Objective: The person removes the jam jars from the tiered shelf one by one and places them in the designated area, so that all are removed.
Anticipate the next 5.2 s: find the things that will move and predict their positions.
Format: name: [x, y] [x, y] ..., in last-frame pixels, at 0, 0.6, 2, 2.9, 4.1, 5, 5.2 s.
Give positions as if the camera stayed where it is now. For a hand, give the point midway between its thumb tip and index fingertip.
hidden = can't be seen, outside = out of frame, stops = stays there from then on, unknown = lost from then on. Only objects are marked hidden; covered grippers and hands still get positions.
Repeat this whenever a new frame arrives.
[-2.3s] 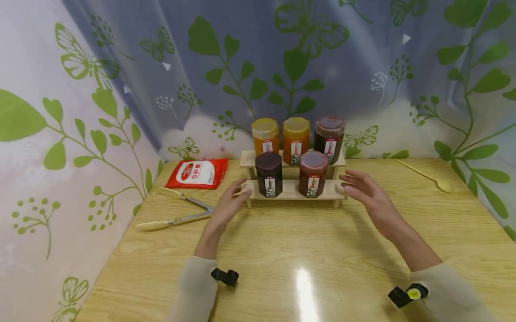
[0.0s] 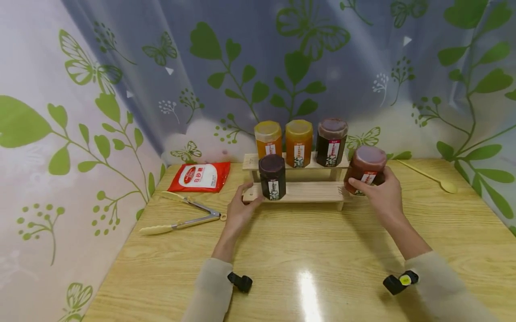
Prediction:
red jam jar: [365, 170] [400, 180] [426, 179] stops
right hand: [354, 170] [389, 177] [411, 176] [422, 164] [340, 173] [284, 182] [277, 181]

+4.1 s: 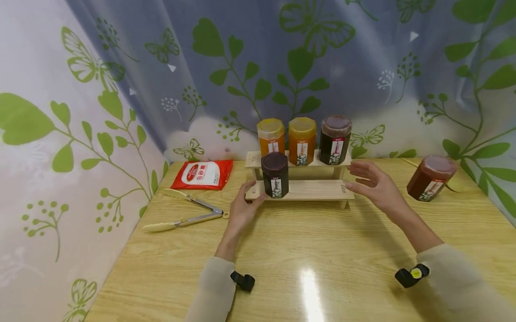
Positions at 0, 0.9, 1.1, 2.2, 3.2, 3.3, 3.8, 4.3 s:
dark purple jam jar: [275, 175] [275, 175] [275, 175] [278, 174] [310, 166] [316, 165] [353, 164] [377, 172]
right hand: [344, 172] [287, 180] [279, 179] [274, 180] [302, 170] [308, 169] [342, 167] [363, 173]

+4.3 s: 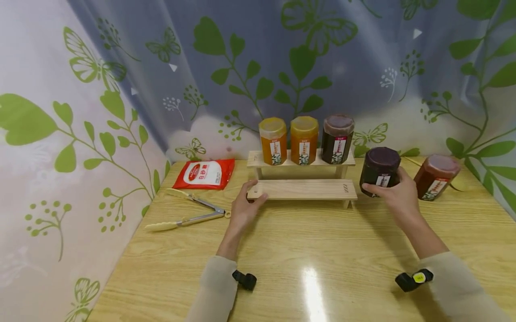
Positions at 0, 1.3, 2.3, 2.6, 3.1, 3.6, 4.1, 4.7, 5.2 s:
dark purple jam jar: [380, 171] [391, 173] stops
right hand: [366, 173] [379, 174] [382, 171] [385, 163] [383, 146] [359, 142] [336, 144] [329, 141] [330, 143]

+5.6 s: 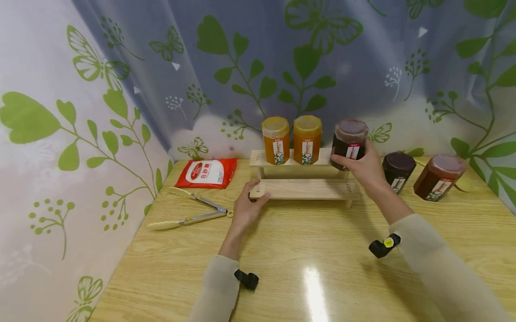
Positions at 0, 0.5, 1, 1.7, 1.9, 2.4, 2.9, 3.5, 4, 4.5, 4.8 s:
dark jam jar with pink label: [349, 144] [361, 151] [383, 161] [409, 186] [422, 194] [445, 204] [455, 206] stops
right hand: [339, 145] [348, 151] [369, 159] [393, 184] [404, 191] [428, 196] [439, 196] [439, 194] [442, 193] [461, 180] [450, 170]

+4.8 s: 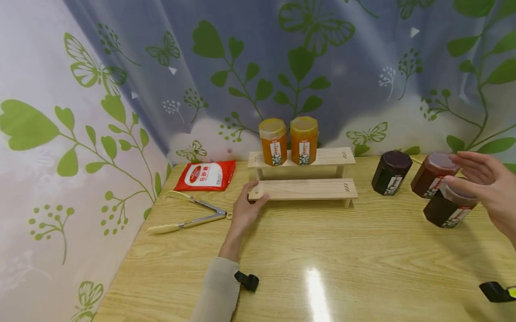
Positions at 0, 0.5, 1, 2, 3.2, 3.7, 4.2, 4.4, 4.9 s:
yellow-orange jam jar: [304, 140] [304, 140] [304, 140] [304, 138] [339, 156] [370, 165] [395, 182] [400, 188] [401, 196]
right hand: [445, 167] [378, 158] [332, 149] [298, 145] [329, 159] [356, 167] [382, 180] [387, 186] [389, 193]

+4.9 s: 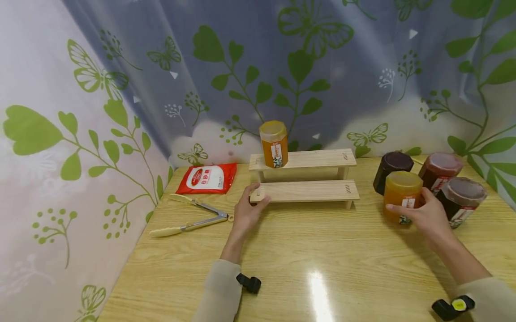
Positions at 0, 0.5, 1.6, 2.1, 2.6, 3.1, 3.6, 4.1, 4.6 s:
right hand: [391, 194] [390, 195] [388, 152] [337, 139] [295, 145] [273, 147] stops

